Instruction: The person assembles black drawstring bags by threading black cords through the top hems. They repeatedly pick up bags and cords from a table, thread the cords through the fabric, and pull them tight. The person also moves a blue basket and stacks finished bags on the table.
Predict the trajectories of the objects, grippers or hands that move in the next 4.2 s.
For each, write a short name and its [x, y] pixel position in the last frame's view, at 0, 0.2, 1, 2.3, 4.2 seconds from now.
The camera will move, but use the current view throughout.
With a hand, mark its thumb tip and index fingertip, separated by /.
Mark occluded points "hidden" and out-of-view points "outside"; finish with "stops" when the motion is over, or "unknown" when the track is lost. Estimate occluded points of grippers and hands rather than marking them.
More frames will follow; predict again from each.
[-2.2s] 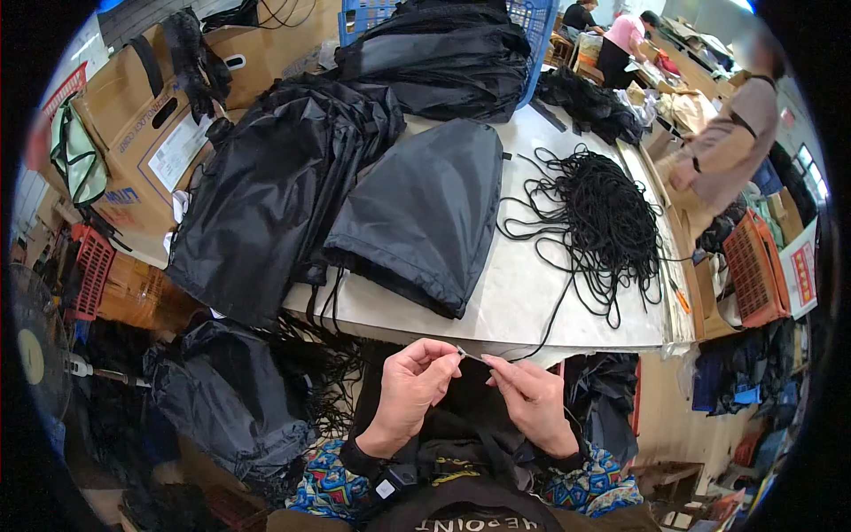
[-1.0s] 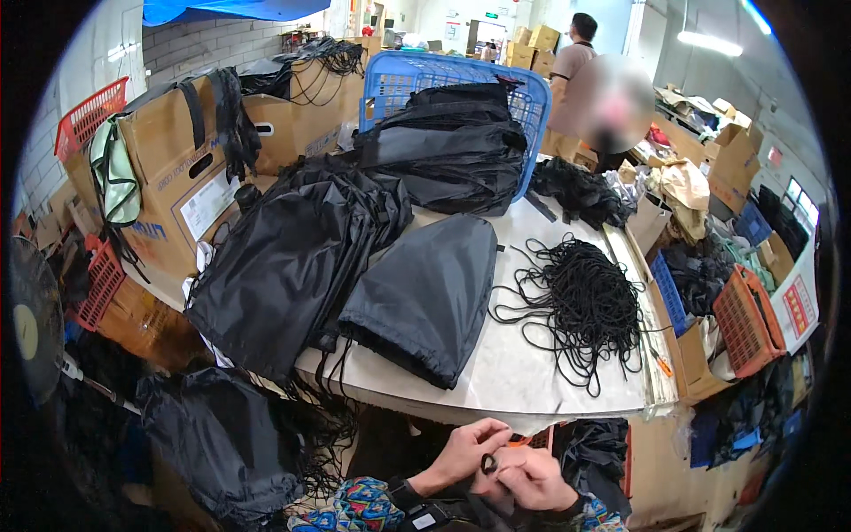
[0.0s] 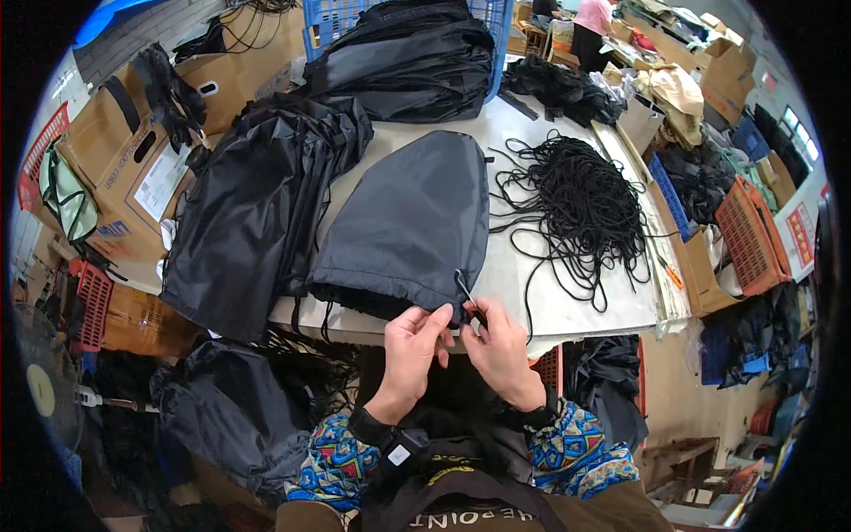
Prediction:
black drawstring bag: [410, 226] [412, 228] [382, 228] [450, 226] [461, 215]
thin metal threading tool: [469, 298] [478, 305] [558, 380] hidden hidden
black cord: [527, 301] [529, 297] [526, 301] [501, 338] [399, 281]
left hand: [447, 307]/[449, 316] [440, 298]/[446, 310] [444, 303]/[444, 313] [454, 279]/[465, 304] [397, 325]/[400, 319]
right hand: [465, 325]/[474, 301] [477, 324]/[482, 306] [479, 342]/[476, 332] [523, 351]/[519, 354] [695, 339]/[692, 333]

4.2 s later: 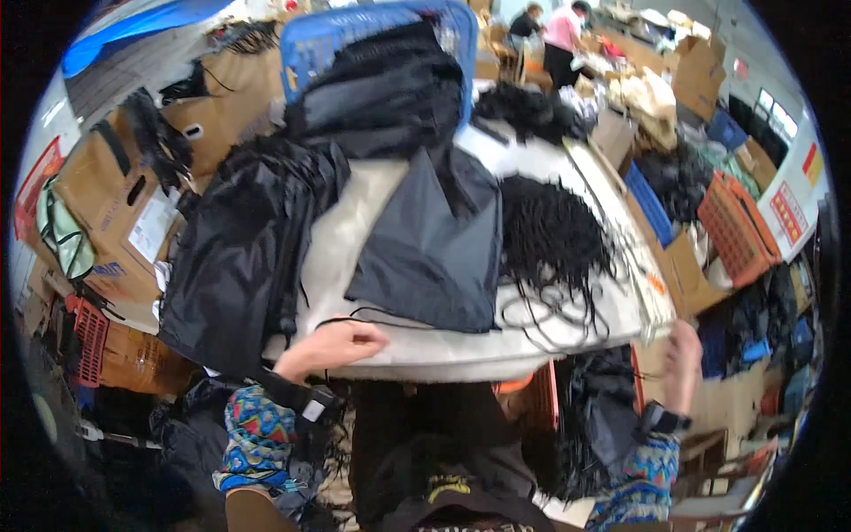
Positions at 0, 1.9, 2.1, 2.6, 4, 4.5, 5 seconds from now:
black drawstring bag: [432, 246] [419, 244] [422, 242] [433, 245] [492, 237] [509, 249] [373, 278]
thin metal threading tool: hidden [541, 380] [535, 384] [484, 353] [547, 170] hidden hidden
black cord: [379, 314] [444, 346] [448, 350] [473, 360] [528, 200] [677, 363] hidden
left hand: [379, 356]/[382, 351] [424, 324]/[424, 332] [436, 329]/[435, 338] [450, 327]/[455, 338] [460, 330]/[452, 333] [466, 302]/[467, 261] [266, 295]/[277, 296]
right hand: [684, 336]/[680, 330] [475, 364]/[464, 344] [467, 360]/[458, 337] [488, 361]/[484, 354] [547, 171]/[531, 180] [822, 271]/[817, 249] [652, 254]/[649, 244]

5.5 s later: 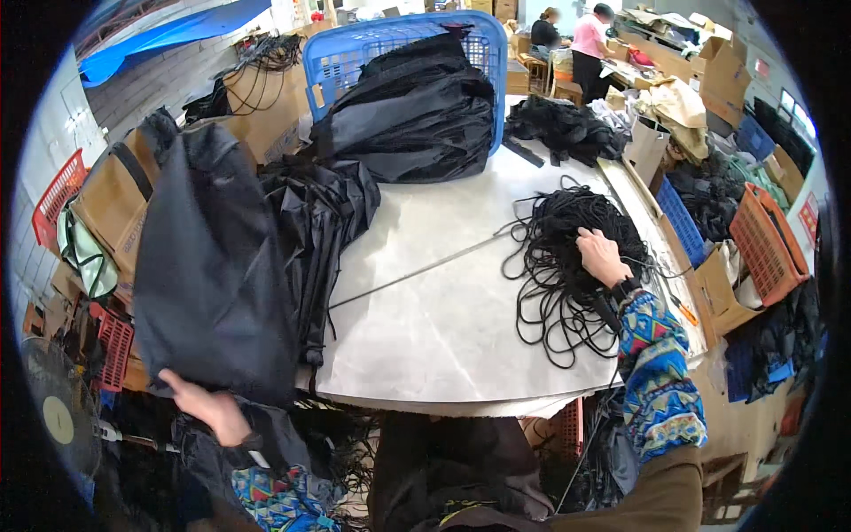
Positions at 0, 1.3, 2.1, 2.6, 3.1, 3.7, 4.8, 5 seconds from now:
black drawstring bag: [213, 266] [380, 317] [278, 296] [229, 336] [216, 330] [177, 408] [399, 337] [394, 350]
thin metal threading tool: hidden hidden [473, 247] [555, 270] [540, 228] [601, 230] [434, 379] [443, 348]
bundle of black cords: [574, 255] [565, 265] [565, 265] [565, 265] [551, 261] [571, 265] [568, 258] [568, 258]
left hand: [160, 368]/[174, 360] [299, 354]/[306, 343] [156, 339]/[157, 327] [121, 340]/[135, 328] [100, 342]/[106, 334] [72, 398]/[77, 392] [300, 392]/[321, 386] [331, 420]/[338, 420]
right hand: [586, 250]/[585, 249] [470, 388]/[468, 362] [491, 267]/[482, 241] [492, 269]/[484, 259] [540, 230]/[540, 229] [608, 239]/[605, 238] [407, 383]/[380, 364] [415, 331]/[387, 313]

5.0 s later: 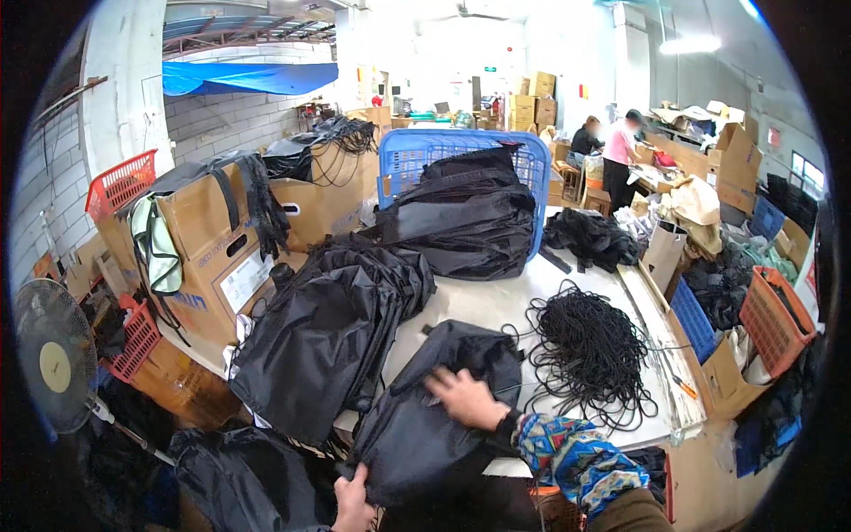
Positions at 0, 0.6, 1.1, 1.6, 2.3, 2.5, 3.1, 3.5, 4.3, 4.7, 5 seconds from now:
black drawstring bag: [432, 412] [383, 401] [291, 426] hidden hidden hidden hidden hidden hidden hidden hidden
thin metal threading tool: [479, 410] [505, 346] hidden hidden hidden hidden [617, 460] [608, 372] [579, 371] [565, 370] [553, 370]
bundle of black cords: [585, 348] [585, 348] [585, 348] [585, 348] [585, 348] [585, 348] [585, 348] [583, 347] [586, 369] [552, 361] [539, 373]
left hand: [361, 464]/[366, 466] [267, 426]/[268, 426] [265, 369]/[265, 374] [358, 311]/[364, 287] [360, 295]/[360, 292] [346, 299]/[351, 293] [443, 428]/[458, 405] [452, 455]/[467, 434] [545, 368]/[565, 330] [468, 401]/[478, 374] [507, 368]/[508, 342]
right hand: [452, 398]/[431, 380] [512, 350]/[516, 350] [418, 375]/[426, 360] [551, 455]/[555, 437] [542, 461]/[549, 436] [536, 459]/[544, 438] [556, 449]/[572, 441] [603, 381]/[619, 373] [622, 307]/[627, 304] [643, 316]/[640, 311] [562, 376]/[566, 359]

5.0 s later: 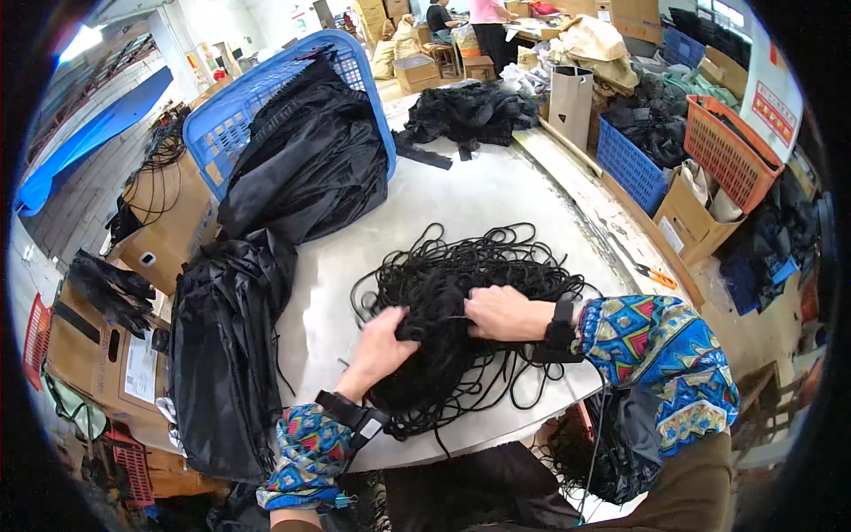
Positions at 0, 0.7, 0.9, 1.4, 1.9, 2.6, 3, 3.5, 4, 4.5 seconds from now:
thin metal threading tool: [463, 318] [686, 227] [695, 217] [676, 224] [655, 232] [520, 280] [443, 303] [535, 260] [755, 273] hidden
bundle of black cords: [452, 319] [452, 273] [452, 264] [464, 276] [466, 255] [472, 249] [491, 239] [477, 256] [490, 255] [493, 252]
left hand: [404, 338]/[392, 304] [399, 354]/[407, 336] [396, 270]/[396, 225] [370, 348]/[365, 338] [357, 340]/[369, 327] [370, 291]/[373, 290] [410, 330]/[410, 328] [441, 377]/[442, 368] [498, 377]/[498, 363] [552, 319]/[552, 314]
right hand: [477, 323]/[476, 296] [567, 242]/[569, 234] [564, 240]/[569, 242] [501, 333]/[478, 326] [579, 246]/[575, 240] [531, 315]/[511, 284] [451, 315]/[454, 311] [551, 280]/[545, 261] [644, 283]/[633, 278] [653, 294]/[641, 286]

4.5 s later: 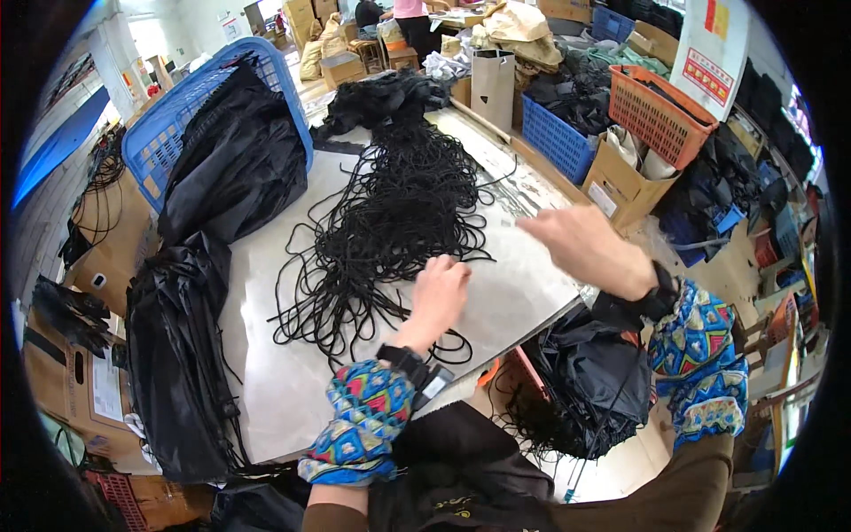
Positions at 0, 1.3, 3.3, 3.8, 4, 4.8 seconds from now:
thin metal threading tool: hidden hidden [335, 453] [342, 461] [356, 500] [389, 371]
bundle of black cords: [396, 219] [404, 214] [413, 210] stops
black cord: hidden hidden [312, 412] [315, 407] [311, 420] [422, 336]
left hand: [466, 277]/[466, 273] [339, 333]/[333, 314] [312, 456]/[317, 447] [320, 450]/[332, 443] [311, 418]/[317, 412] [231, 337]/[186, 346]
right hand: [555, 234]/[541, 228] [438, 296]/[433, 284] [360, 461]/[347, 456] [368, 470]/[354, 460] [378, 498]/[368, 493] [404, 378]/[394, 374]

